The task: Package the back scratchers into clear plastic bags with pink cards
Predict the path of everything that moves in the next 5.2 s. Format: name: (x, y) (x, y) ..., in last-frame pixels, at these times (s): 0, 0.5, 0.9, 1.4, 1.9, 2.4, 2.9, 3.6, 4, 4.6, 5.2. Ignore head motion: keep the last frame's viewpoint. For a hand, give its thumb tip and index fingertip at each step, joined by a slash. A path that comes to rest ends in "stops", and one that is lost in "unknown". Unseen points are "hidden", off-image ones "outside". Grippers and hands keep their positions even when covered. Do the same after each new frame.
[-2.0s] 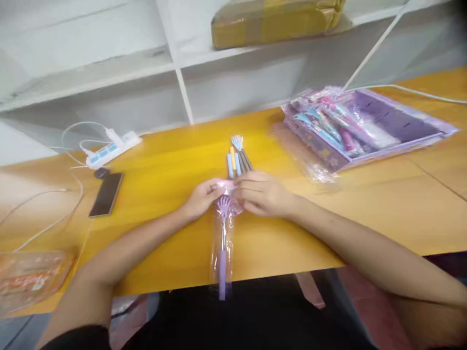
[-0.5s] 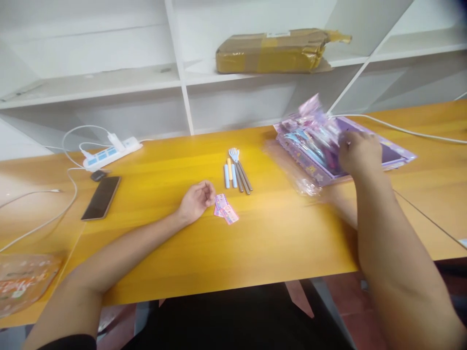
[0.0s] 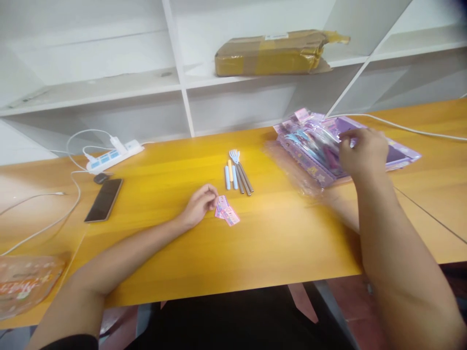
telescopic metal rod with blue claw: (241, 170) (241, 170) (241, 170) (244, 168) (249, 165) (279, 157) (264, 178) (259, 177) (263, 176) (269, 177) (268, 179)
light blue handle grip: (228, 178) (228, 178) (228, 178) (224, 177) (223, 171) (222, 216) (224, 209) (221, 205) stops
left hand: (217, 195)/(215, 198) (224, 220)/(232, 219) (234, 201)/(230, 197) (223, 186)/(225, 172) (222, 177)/(222, 172) (220, 210)/(221, 211) (222, 212)/(224, 216) (220, 206)/(220, 215) (220, 207)/(217, 217) stops
right hand: (343, 140)/(338, 137) (280, 163)/(275, 161) (244, 180)/(254, 185) (245, 182)/(251, 178) (252, 177)/(255, 177) (261, 171)/(264, 169) (259, 183)/(260, 190) (259, 165)/(258, 175) (267, 162)/(262, 174) (276, 167)/(264, 184) (274, 170)/(263, 186)

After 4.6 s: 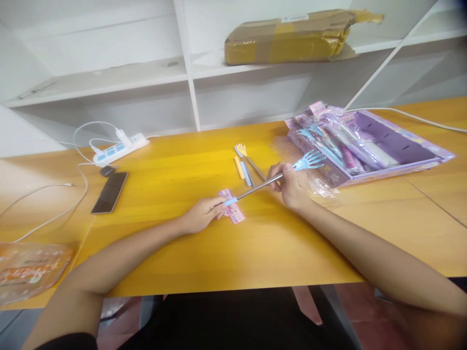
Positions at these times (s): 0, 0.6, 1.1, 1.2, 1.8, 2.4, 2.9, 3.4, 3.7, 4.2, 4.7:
telescopic metal rod with blue claw: (280, 175) (279, 176) (278, 178) (277, 178) (262, 186) (251, 190) (255, 182) (249, 187) (246, 188) (248, 183) (239, 203)
light blue handle grip: (228, 202) (226, 200) (225, 201) (224, 200) (225, 200) (224, 201) (226, 197) (224, 198) (223, 199) (224, 195) (184, 210)
left hand: (226, 205)/(220, 216) (225, 202)/(219, 215) (223, 203)/(219, 214) (223, 203)/(219, 214) (224, 203)/(221, 214) (226, 203)/(225, 213) (226, 201)/(229, 201) (223, 200)/(228, 200) (224, 200)/(228, 198) (223, 198)/(224, 205) (223, 206)/(224, 208)
right hand: (287, 164)/(272, 182) (285, 167)/(271, 184) (283, 170)/(270, 190) (282, 170)/(268, 190) (263, 179)/(252, 196) (249, 185)/(242, 205) (268, 167)/(264, 188) (264, 175)/(263, 194) (261, 178)/(260, 196) (257, 174)/(258, 186) (252, 205)/(245, 207)

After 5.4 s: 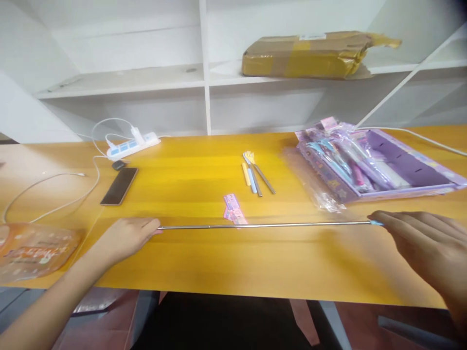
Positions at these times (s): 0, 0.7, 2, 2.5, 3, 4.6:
telescopic metal rod with blue claw: (292, 225) (292, 214) (225, 215) (232, 199) (270, 213) (233, 189)
light blue handle grip: (174, 212) (159, 215) (201, 212) (183, 201) (120, 219) (207, 194)
left hand: (158, 230)/(148, 235) (153, 220)/(156, 217) (200, 214)/(197, 212) (178, 203)/(172, 206) (115, 220)/(113, 225) (206, 198)/(211, 198)

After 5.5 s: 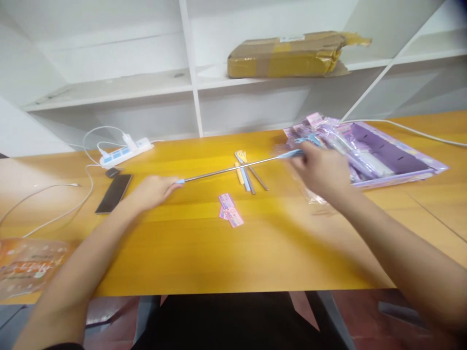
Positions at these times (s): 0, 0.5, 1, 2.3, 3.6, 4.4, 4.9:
telescopic metal rod with blue claw: (252, 163) (295, 185) (282, 189) (229, 190) (234, 186) (267, 172) (235, 216)
light blue handle grip: (179, 182) (145, 211) (147, 215) (204, 202) (217, 205) (258, 209) hidden
clear plastic bag: hidden hidden hidden hidden (204, 228) (195, 207) (190, 194)
left hand: (181, 185)/(173, 189) (148, 215)/(133, 221) (147, 219)/(139, 223) (208, 203)/(203, 210) (222, 213)/(225, 218) unknown

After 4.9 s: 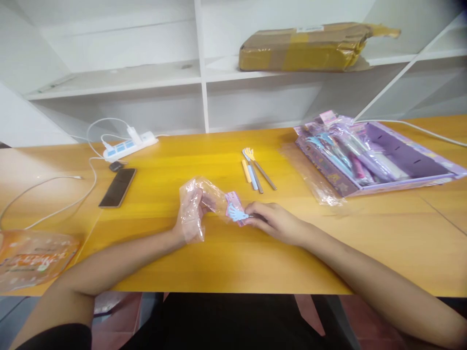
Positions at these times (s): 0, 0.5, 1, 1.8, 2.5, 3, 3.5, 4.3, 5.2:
telescopic metal rod with blue claw: (243, 216) (242, 204) (240, 209) (233, 201) (215, 197) (207, 193) (202, 194) (194, 187) (194, 177)
light blue handle grip: hidden hidden hidden hidden (244, 213) (234, 212) (234, 216) (223, 218) (213, 205)
clear plastic bag: (196, 192) (195, 187) (188, 196) (188, 195) (185, 189) (187, 184) (187, 187) (195, 191) (201, 190)
left hand: (202, 189)/(204, 194) (201, 189)/(201, 196) (218, 203)/(211, 205) (217, 200)/(219, 199) (211, 195)/(212, 197) (212, 195)/(214, 200) (209, 191)/(218, 200) (225, 215)/(229, 223) (226, 215)/(224, 224)
right hand: (245, 223)/(244, 222) (247, 209)/(244, 212) (245, 213)/(242, 214) (245, 205)/(254, 216) (242, 218)/(237, 219) (243, 221)/(236, 217) (240, 225)/(234, 212) (238, 237)/(237, 218) (237, 230)/(234, 221)

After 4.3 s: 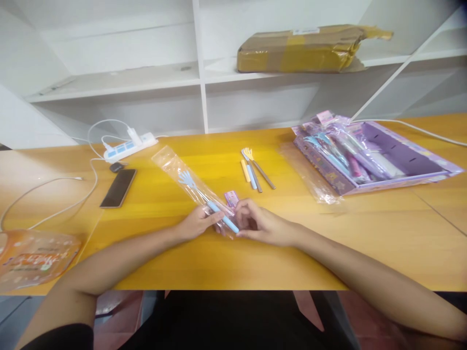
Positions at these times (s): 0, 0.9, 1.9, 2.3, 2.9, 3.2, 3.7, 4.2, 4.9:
telescopic metal rod with blue claw: (194, 187) (194, 176) (197, 185) (198, 185) (199, 197) (210, 197) (235, 197) (235, 232) (217, 229)
light blue handle grip: (223, 217) (213, 203) (222, 218) (222, 219) (224, 225) (225, 231) (229, 239) (230, 280) (222, 277)
clear plastic bag: (196, 191) (201, 189) (199, 190) (200, 190) (199, 197) (210, 200) (234, 203) (234, 241) (219, 244)
left hand: (225, 213)/(229, 222) (226, 213)/(224, 222) (229, 231)/(230, 235) (232, 235)/(228, 236) (230, 238)/(230, 246) (230, 249)/(232, 252) (226, 251)/(227, 260) (220, 209)/(225, 199) (214, 195)/(219, 197)
right hand: (238, 235)/(236, 217) (237, 228)/(233, 219) (234, 226)/(237, 228) (233, 229)/(237, 229) (234, 237)/(238, 239) (236, 246)/(237, 246) (237, 233)/(230, 227) (233, 261)/(234, 267) (239, 213)/(234, 210)

